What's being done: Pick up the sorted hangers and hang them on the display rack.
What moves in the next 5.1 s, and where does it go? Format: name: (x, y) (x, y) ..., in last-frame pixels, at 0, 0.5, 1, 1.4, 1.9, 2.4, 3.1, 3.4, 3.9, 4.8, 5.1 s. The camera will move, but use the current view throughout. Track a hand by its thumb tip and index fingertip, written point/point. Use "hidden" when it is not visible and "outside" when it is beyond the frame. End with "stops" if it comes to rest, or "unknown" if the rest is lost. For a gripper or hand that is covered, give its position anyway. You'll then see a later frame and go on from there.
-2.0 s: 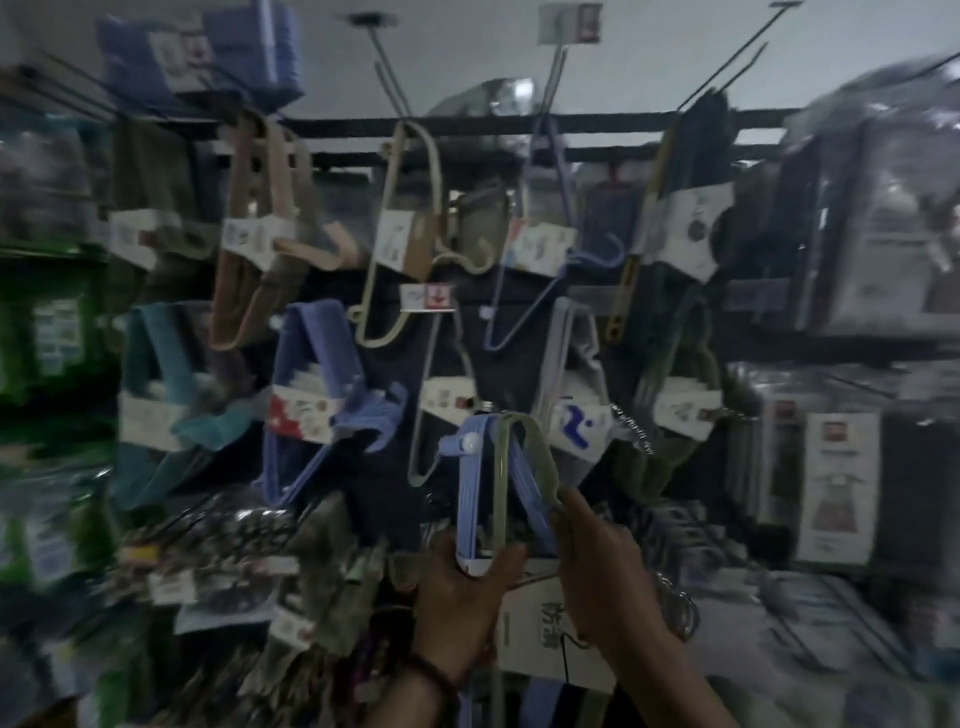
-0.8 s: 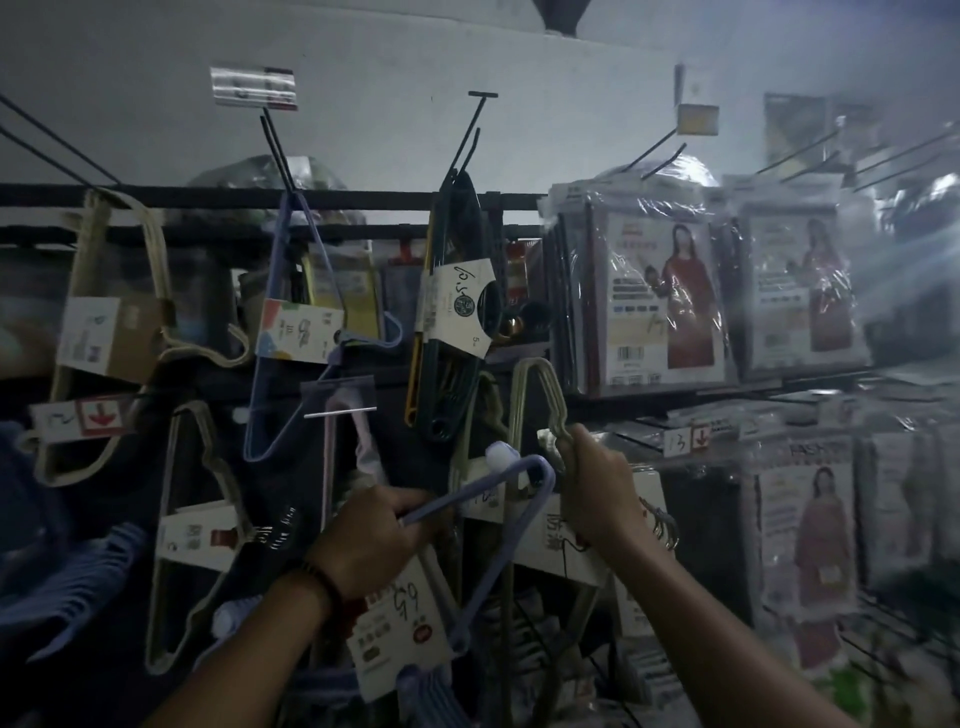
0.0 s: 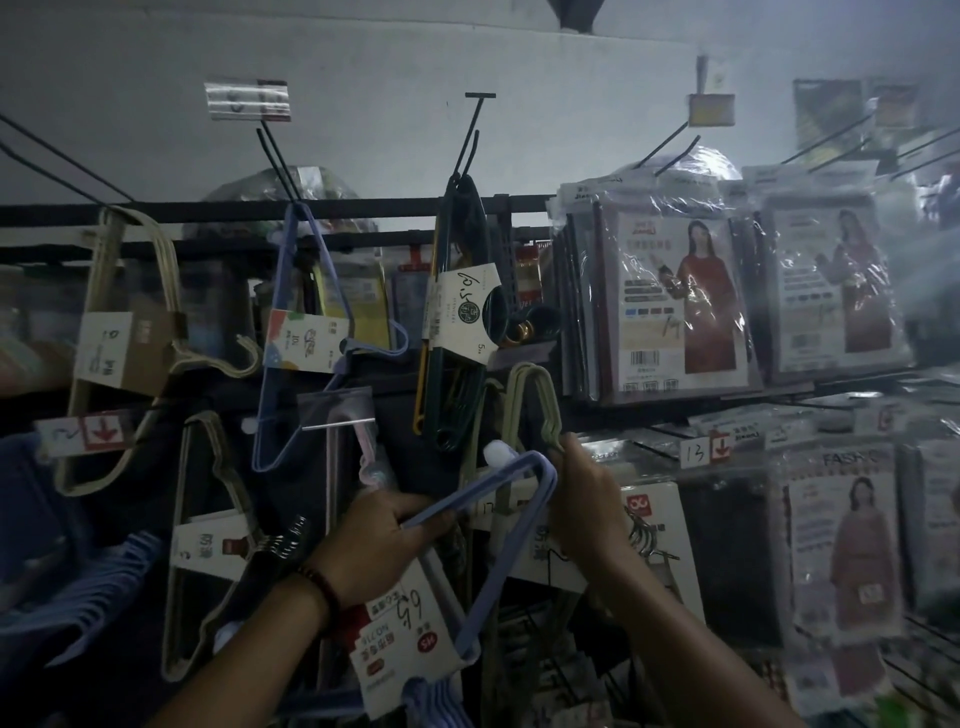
green wire hanger pack: (540, 548) (542, 547) (526, 532) (507, 516) stops
blue hanger pack with red and white label: (408, 627) (413, 626) (410, 631) (400, 625) (288, 624) outside outside outside outside stops
left hand: (451, 508)/(440, 540) (453, 505)/(460, 528) (439, 505)/(441, 532) (394, 509)/(412, 527) (241, 527)/(257, 551) outside outside outside outside unknown
right hand: (547, 476)/(548, 469) (559, 490)/(554, 471) (519, 465)/(529, 465) (524, 466)/(526, 471) (303, 510)/(319, 499) outside/(13, 524) outside outside outside unknown

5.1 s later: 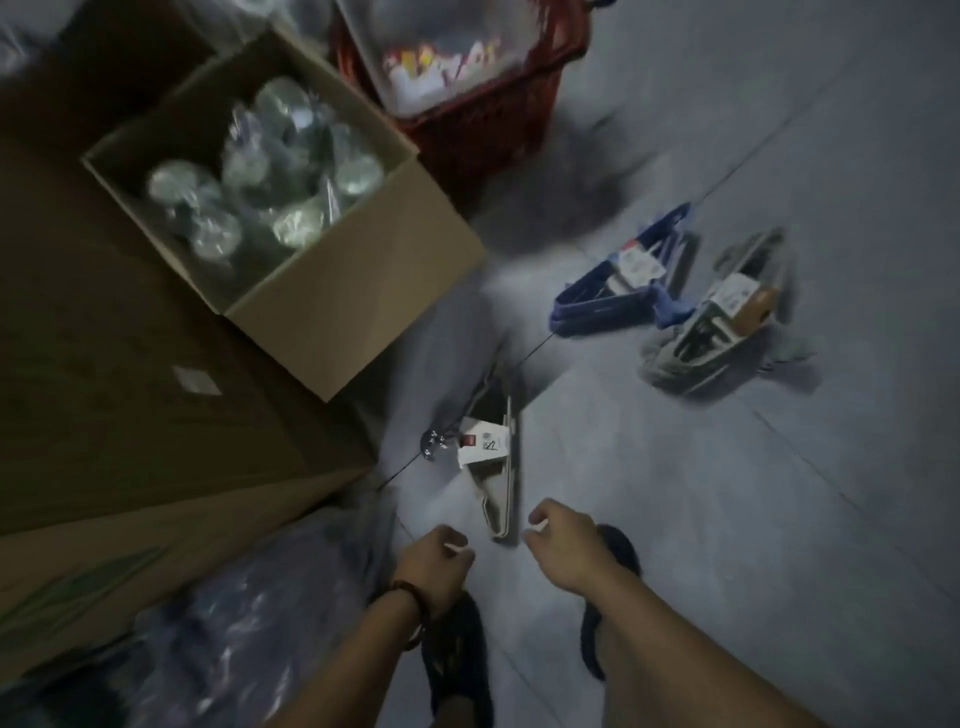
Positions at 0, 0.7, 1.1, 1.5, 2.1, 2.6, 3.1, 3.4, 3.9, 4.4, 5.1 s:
beige wire hanger pack: (487, 443) (488, 439) (506, 441) (740, 403) hidden hidden hidden hidden hidden hidden hidden
left hand: (470, 553)/(467, 547) (485, 482)/(480, 474) (486, 482)/(481, 480) (603, 412)/(586, 366) unknown
right hand: (528, 535)/(533, 533) (506, 474)/(506, 467) (523, 467)/(536, 465) (769, 385)/(702, 286) unknown

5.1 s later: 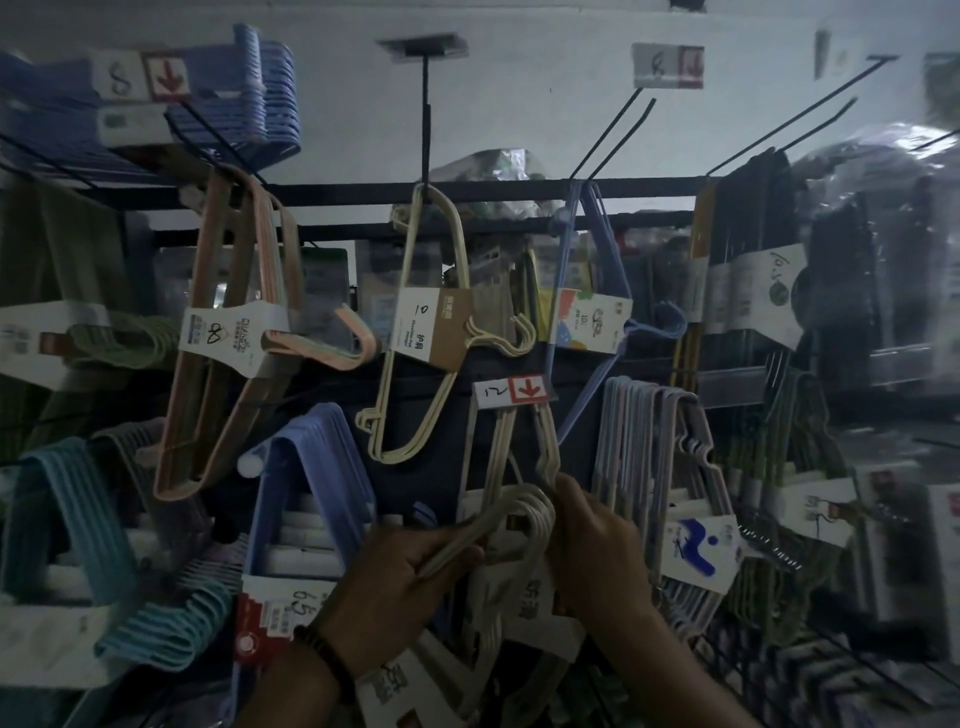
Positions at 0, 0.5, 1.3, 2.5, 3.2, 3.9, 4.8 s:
beige wire hanger pack: (533, 593) (527, 580) (499, 515) (491, 516) (491, 516) hidden hidden
beige wire hanger pack: (420, 675) (427, 679) (436, 670) (510, 602) (507, 553) (495, 541) (495, 541)
left hand: (470, 549)/(488, 553) (475, 536)/(494, 540) (430, 526)/(443, 557) (484, 533)/(483, 481) (471, 528)/(477, 454) (424, 685)/(418, 665) unknown
right hand: (543, 529)/(546, 492) (534, 498)/(533, 476) (509, 470)/(509, 472) (537, 518)/(545, 490) (522, 478)/(521, 469) (461, 590)/(481, 599) unknown

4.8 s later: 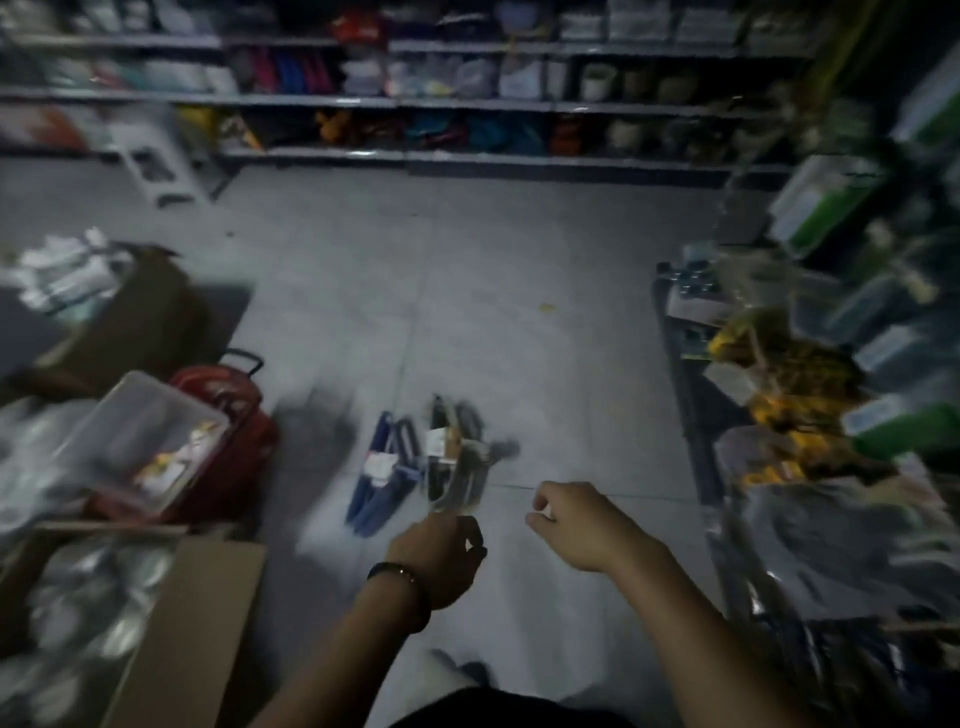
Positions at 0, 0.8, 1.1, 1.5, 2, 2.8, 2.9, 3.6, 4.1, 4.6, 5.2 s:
off-white hanger pack with brown label: (447, 447) (447, 447) (445, 446) (448, 450) (449, 415) (489, 260) (514, 246) outside hidden hidden hidden
left hand: (485, 546)/(483, 548) (417, 432)/(419, 434) (427, 465)/(420, 475) (432, 470)/(430, 475) (447, 433)/(442, 446) (476, 223)/(469, 209) (501, 200)/(501, 182) outside unknown
right hand: (529, 511)/(541, 514) (453, 420)/(457, 424) (443, 449)/(446, 452) (439, 460)/(439, 456) (451, 423)/(449, 425) (506, 225)/(519, 215) (529, 183)/(547, 167) outside unknown

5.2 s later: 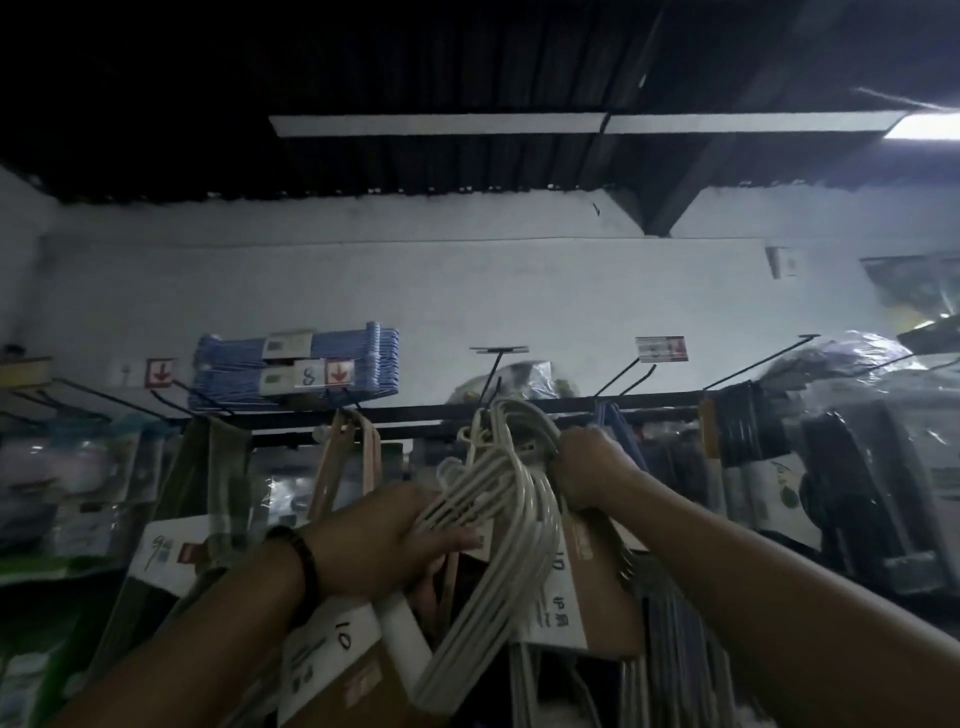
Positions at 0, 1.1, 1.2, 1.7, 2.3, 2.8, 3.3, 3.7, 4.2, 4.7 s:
off-white hanger pack with brown label: (570, 578) (510, 528) (505, 524) (496, 519) (486, 509) hidden hidden hidden hidden hidden
off-white hanger pack with brown label: (367, 660) (407, 584) (408, 577) (421, 584) (447, 576) (495, 547) (514, 521) (509, 521) (500, 532) (524, 551)
left hand: (480, 527)/(462, 544) (484, 470)/(477, 483) (481, 463)/(477, 475) (465, 474)/(454, 495) (463, 452)/(470, 471) (482, 418)/(480, 445) (500, 418)/(476, 400) (485, 466)/(482, 427) (477, 537)/(478, 476) outside
right hand: (557, 473)/(563, 475) (529, 430)/(528, 441) (531, 428)/(527, 438) (513, 443)/(514, 450) (520, 388)/(528, 389) (519, 423)/(537, 429) (529, 404)/(536, 404) (522, 422)/(528, 417) (514, 456)/(533, 432) (357, 684)/(351, 634)

